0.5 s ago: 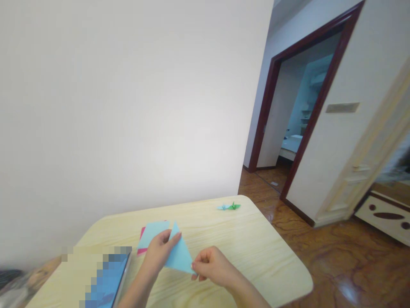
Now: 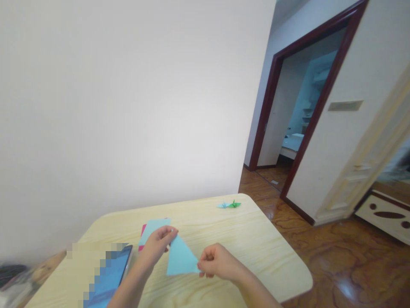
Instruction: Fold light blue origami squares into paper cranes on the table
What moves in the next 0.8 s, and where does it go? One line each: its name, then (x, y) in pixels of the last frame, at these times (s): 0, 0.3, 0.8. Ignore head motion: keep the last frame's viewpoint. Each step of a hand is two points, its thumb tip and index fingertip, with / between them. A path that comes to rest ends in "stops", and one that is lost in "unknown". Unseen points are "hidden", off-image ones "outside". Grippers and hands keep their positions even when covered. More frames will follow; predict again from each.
folded light blue origami paper: (181, 258) (185, 262) (188, 277)
left hand: (178, 229)/(175, 236) (185, 237)/(186, 230) (196, 263)/(197, 261)

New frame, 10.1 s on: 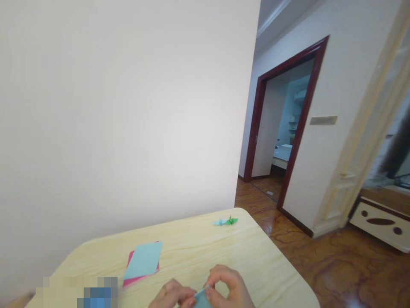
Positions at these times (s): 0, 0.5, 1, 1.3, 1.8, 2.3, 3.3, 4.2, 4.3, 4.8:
folded light blue origami paper: (202, 299) (200, 299) (194, 300) (193, 302) (189, 299) (179, 290) outside (186, 281) (181, 278) (187, 293)
right hand: (207, 289)/(206, 294) (201, 286)/(201, 285) (199, 281)/(199, 283) (195, 285)/(195, 291) (203, 293)/(200, 302) (191, 285)/(189, 290) (202, 271)/(200, 277) (197, 299)/outside (202, 302)/outside (195, 282)/(190, 284)

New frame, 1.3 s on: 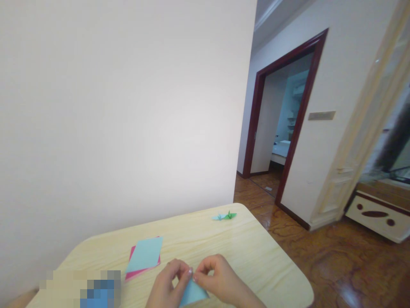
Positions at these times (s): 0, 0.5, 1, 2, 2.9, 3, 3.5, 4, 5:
folded light blue origami paper: (193, 292) (189, 290) (179, 281) (190, 298) (186, 273) (182, 270) (187, 283) (194, 266) (199, 283)
left hand: (192, 267)/(189, 280) (190, 267)/(184, 283) (177, 263)/(173, 276) (184, 292)/(178, 301) (179, 278)/(173, 277) (174, 276)/(171, 276) (178, 274)/(183, 269) (182, 281)/(180, 274) (193, 300)/(198, 291)
right hand: (195, 276)/(196, 282) (203, 284)/(200, 292) (191, 276)/(190, 281) (202, 263)/(200, 269) (197, 289)/(198, 299) (202, 292)/(202, 298) (195, 273)/(190, 275) (204, 265)/(199, 268) (210, 280)/(203, 274)

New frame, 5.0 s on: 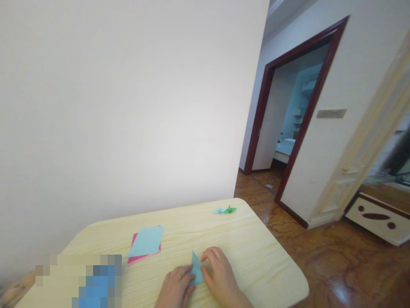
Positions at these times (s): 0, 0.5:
left hand: (191, 285)/(196, 278) (187, 284)/(195, 265)

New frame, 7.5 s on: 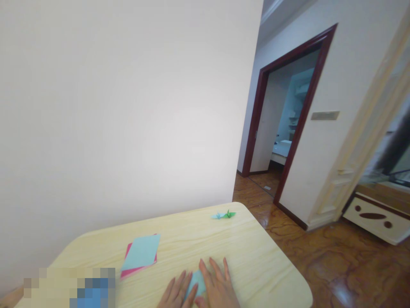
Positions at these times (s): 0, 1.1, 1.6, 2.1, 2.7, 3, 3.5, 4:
folded light blue origami paper: (196, 284) (196, 294) (196, 290) (191, 277) (194, 281) (194, 283) (194, 288) (196, 282)
right hand: (197, 300)/(197, 263) outside/(203, 273) (209, 305)/(199, 276) (202, 277)/(199, 282) (203, 281)/(199, 278) (203, 284)/(198, 276) (201, 288)/(198, 289) (206, 269)/(201, 259)

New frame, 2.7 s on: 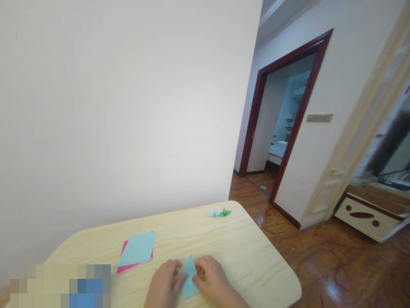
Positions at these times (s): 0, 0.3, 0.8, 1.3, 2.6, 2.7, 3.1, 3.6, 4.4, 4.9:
left hand: (184, 276)/(184, 274) (184, 301)/(188, 285) (182, 303)/(186, 285) (183, 302)/(187, 284) (182, 302)/(188, 285) (181, 302)/(188, 284) (182, 302)/(188, 284) (181, 302)/(188, 284) outside/(187, 289) outside/(187, 290)
right hand: (198, 277)/(194, 274) (198, 280)/(193, 272) (196, 283)/(193, 285) (201, 265)/(197, 255) (198, 276)/(198, 265) (199, 276)/(198, 262) (198, 277)/(196, 265) (195, 271)/(194, 269) (191, 285)/(189, 283) (188, 276)/(192, 281)

